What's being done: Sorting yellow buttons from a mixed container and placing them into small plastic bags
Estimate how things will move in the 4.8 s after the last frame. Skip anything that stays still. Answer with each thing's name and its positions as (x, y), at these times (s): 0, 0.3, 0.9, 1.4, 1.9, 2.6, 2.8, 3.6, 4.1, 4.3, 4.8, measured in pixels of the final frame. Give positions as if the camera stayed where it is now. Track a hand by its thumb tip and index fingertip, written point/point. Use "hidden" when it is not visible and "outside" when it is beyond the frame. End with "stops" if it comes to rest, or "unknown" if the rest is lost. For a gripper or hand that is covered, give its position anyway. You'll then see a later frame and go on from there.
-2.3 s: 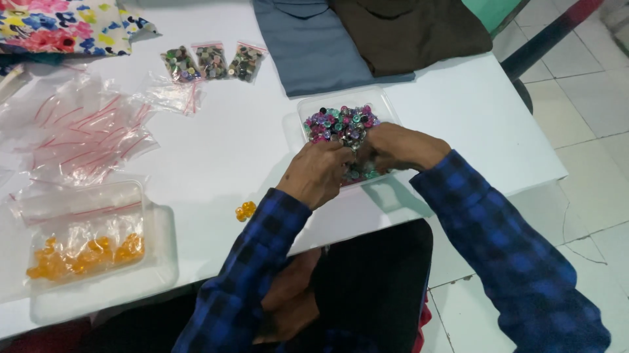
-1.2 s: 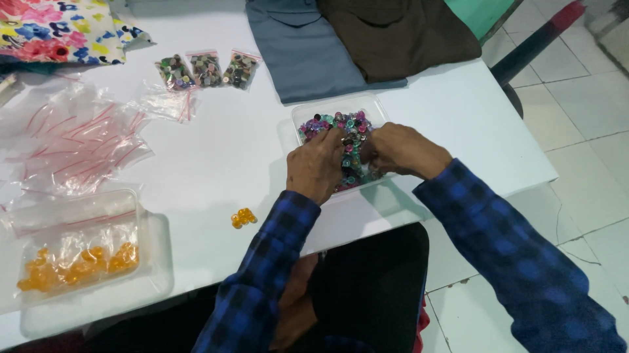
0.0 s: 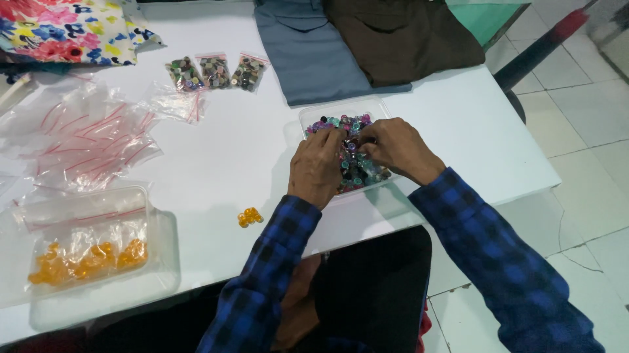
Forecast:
left hand: (334, 147)/(343, 136) (334, 154)/(345, 138) (346, 156)/(350, 139) (344, 143)/(346, 124) (332, 137)/(343, 131) (327, 140)/(336, 132) (328, 141)/(340, 133) (343, 167)/(346, 157) (353, 167)/(348, 166) (355, 174)/(344, 173) (351, 158)/(350, 147)
right hand: (364, 147)/(360, 142) (363, 166)/(355, 164) (360, 142)/(356, 152) (357, 180)/(356, 181) (363, 168)/(354, 168) (343, 189)/(336, 186) (337, 192)/(332, 192) (349, 183)/(347, 182) (356, 169)/(351, 171) (355, 163)/(349, 167) (357, 155)/(359, 133)

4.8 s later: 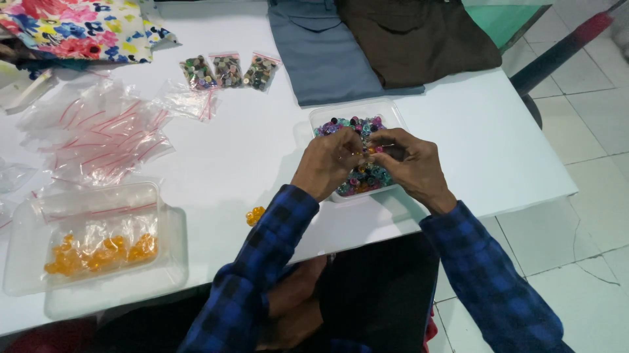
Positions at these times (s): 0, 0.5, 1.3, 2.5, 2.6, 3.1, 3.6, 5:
left hand: (362, 160)/(361, 148) (338, 163)/(335, 152) (251, 233)/(247, 226) (250, 242)/(241, 217) (250, 239)/(242, 217) (254, 236)/(241, 213) (290, 220)/(279, 208) (374, 155)/(376, 153)
right hand: (367, 157)/(370, 135) (367, 151)/(370, 144) (251, 236)/(256, 229) (264, 233)/(259, 204) (262, 231)/(257, 207) (264, 230)/(258, 210) (342, 189)/(342, 186) (385, 141)/(379, 129)

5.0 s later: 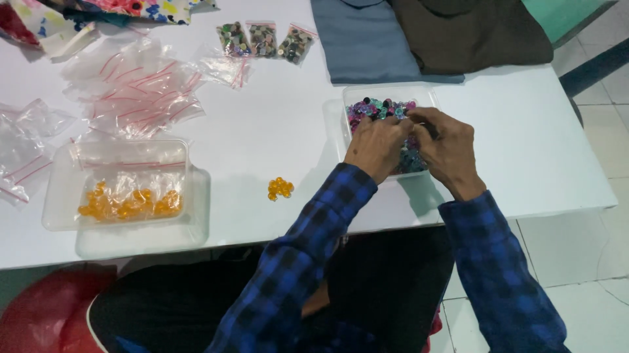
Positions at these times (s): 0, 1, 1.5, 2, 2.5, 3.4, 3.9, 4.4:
small clear zip bag: (225, 70) (225, 70) (225, 70) (225, 70) (213, 71) (224, 85) (252, 163) (273, 201)
left hand: (399, 139)/(402, 138) (265, 210)/(258, 204) (259, 214)/(248, 195) (229, 170)/(229, 157) (224, 169)/(228, 170) (226, 171)/(228, 168) (233, 164)/(233, 164) (273, 202)/(255, 192)
right hand: (413, 125)/(408, 112) (277, 209)/(276, 178) (274, 210)/(275, 181) (232, 133)/(242, 115) (200, 98)/(215, 78) (197, 89)/(213, 95) (257, 165)/(243, 169) (279, 212)/(283, 206)

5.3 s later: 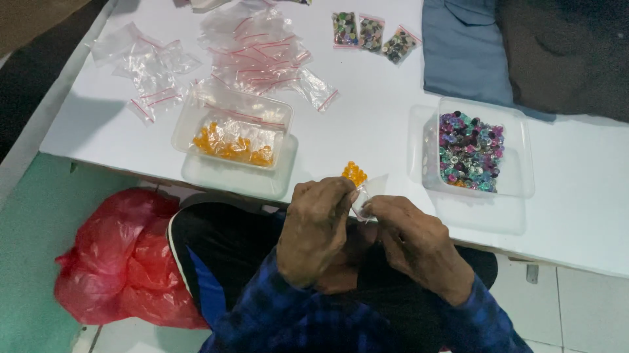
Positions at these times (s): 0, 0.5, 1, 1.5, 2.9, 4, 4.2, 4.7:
small clear zip bag: (366, 196) (372, 206) (363, 207) (332, 185) (338, 169) (336, 162) stops
left hand: (353, 193)/(354, 198) (372, 231)/(380, 207) (354, 237)/(355, 219) (319, 182)/(310, 182) (341, 177)/(340, 156) (331, 167)/(335, 147) stops
right hand: (385, 222)/(368, 209) (390, 224)/(385, 216) (392, 235)/(375, 215) (366, 184)/(359, 157) (357, 170)/(348, 161) (366, 183)/(365, 177) (357, 183)/(355, 179) (361, 164)/(361, 158)

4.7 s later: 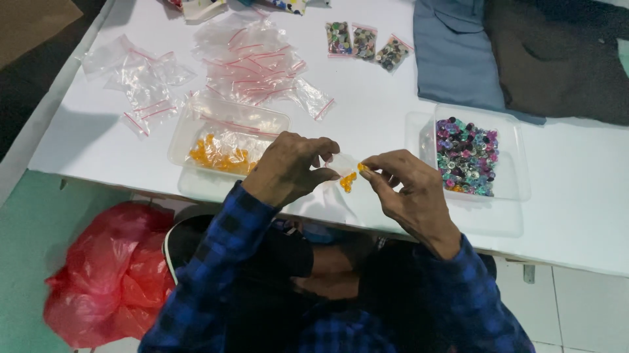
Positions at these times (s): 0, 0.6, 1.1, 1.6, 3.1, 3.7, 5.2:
small bunch of yellow buttons: (348, 180) (348, 180) (344, 183) (344, 183) (318, 174) (324, 177) (335, 177)
small clear zip bag: (336, 171) (331, 169) (332, 170) (329, 169) (324, 162) (330, 165) (341, 163)
left hand: (334, 175)/(335, 154) (327, 171)/(331, 152) (329, 171)/(332, 152) (327, 170)/(329, 149) (321, 164)/(322, 144) (330, 165)/(331, 145) (344, 140)/(343, 140)
right hand: (363, 172)/(363, 166) (362, 179)/(353, 171) (367, 165)/(362, 157) (361, 159)/(354, 151) (347, 188)/(345, 172) (351, 161)/(346, 152) (355, 138)/(350, 137)

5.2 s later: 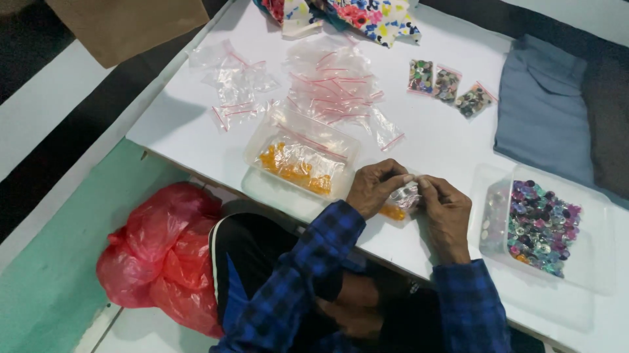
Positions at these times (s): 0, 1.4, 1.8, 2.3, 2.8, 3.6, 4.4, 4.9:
small bunch of yellow buttons: (393, 211) (319, 185) (318, 177) (305, 178) (310, 178) hidden hidden hidden
small clear zip bag: (401, 198) (320, 174) (318, 166) (308, 165) (310, 167) hidden hidden hidden
left hand: (410, 176)/(408, 176) (321, 182)/(317, 178) (322, 186)/(320, 177) (304, 164)/(294, 165) (303, 169)/(296, 164) (519, 246)/(524, 241) (520, 221)/(542, 221) (526, 222)/(545, 222)
right hand: (422, 177)/(417, 175) (327, 174)/(326, 162) (328, 182)/(327, 169) (316, 188)/(312, 175) (319, 187)/(317, 164) (566, 251)/(540, 246) (537, 271)/(542, 284) (581, 250)/(546, 236)

